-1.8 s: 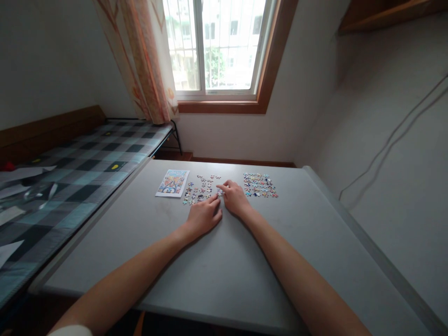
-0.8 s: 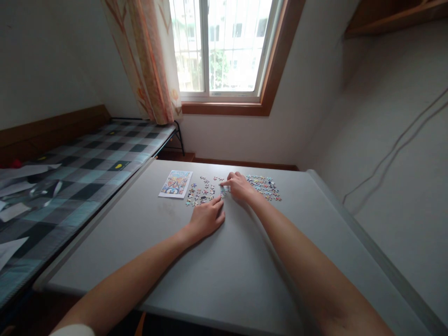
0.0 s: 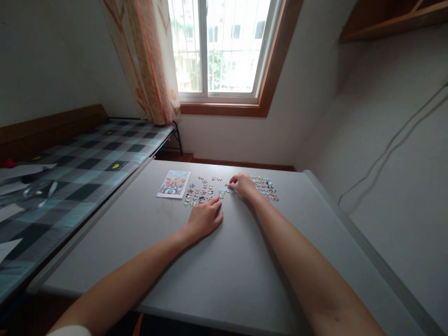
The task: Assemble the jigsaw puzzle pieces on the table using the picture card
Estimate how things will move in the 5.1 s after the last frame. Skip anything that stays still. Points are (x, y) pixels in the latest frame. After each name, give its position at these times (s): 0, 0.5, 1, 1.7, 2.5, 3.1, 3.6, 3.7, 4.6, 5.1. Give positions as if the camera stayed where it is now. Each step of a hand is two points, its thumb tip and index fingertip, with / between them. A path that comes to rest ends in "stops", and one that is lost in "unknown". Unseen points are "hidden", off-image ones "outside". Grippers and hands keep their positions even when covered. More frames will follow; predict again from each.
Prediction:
small jigsaw piece: (227, 186) (229, 181) (229, 199) (225, 206) stops
right hand: (229, 185)/(230, 184) (231, 182)/(232, 182) (232, 200)/(233, 195) (229, 205)/(229, 200) (231, 206)/(228, 206) stops

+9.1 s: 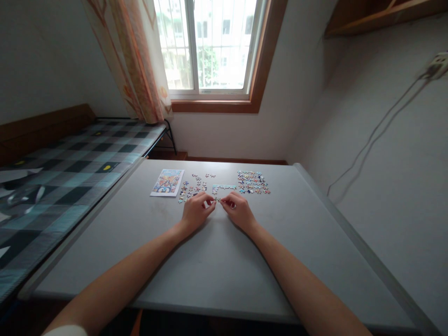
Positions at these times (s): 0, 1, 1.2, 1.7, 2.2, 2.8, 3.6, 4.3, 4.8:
right hand: (222, 202)/(222, 205) (222, 202)/(222, 205) (222, 202)/(222, 205) (222, 202)/(222, 205) (223, 202)/(222, 205) (225, 194)/(224, 196) (219, 192)/(217, 194) stops

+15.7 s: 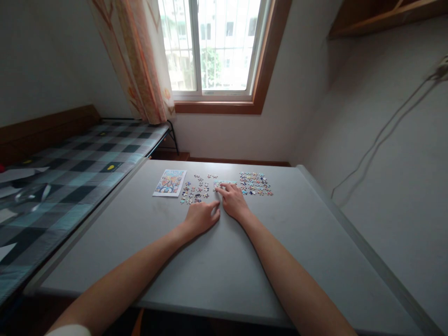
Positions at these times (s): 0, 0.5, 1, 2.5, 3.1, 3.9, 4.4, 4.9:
small jigsaw piece: (206, 195) (206, 195) (206, 195) (210, 199) (214, 202) (213, 202) (215, 199) (216, 198)
left hand: (218, 210)/(218, 205) (218, 210)/(218, 204) (218, 210)/(218, 205) (210, 202)/(209, 199) (213, 205)/(210, 201) (214, 204)/(210, 201) (214, 203)/(213, 199) (214, 204)/(215, 197)
right hand: (224, 196)/(215, 190) (223, 196)/(215, 191) (225, 194)/(218, 191) (226, 197)/(222, 202) (226, 197)/(222, 202) (216, 201)/(214, 202) (218, 198)/(217, 198) (217, 198)/(217, 192)

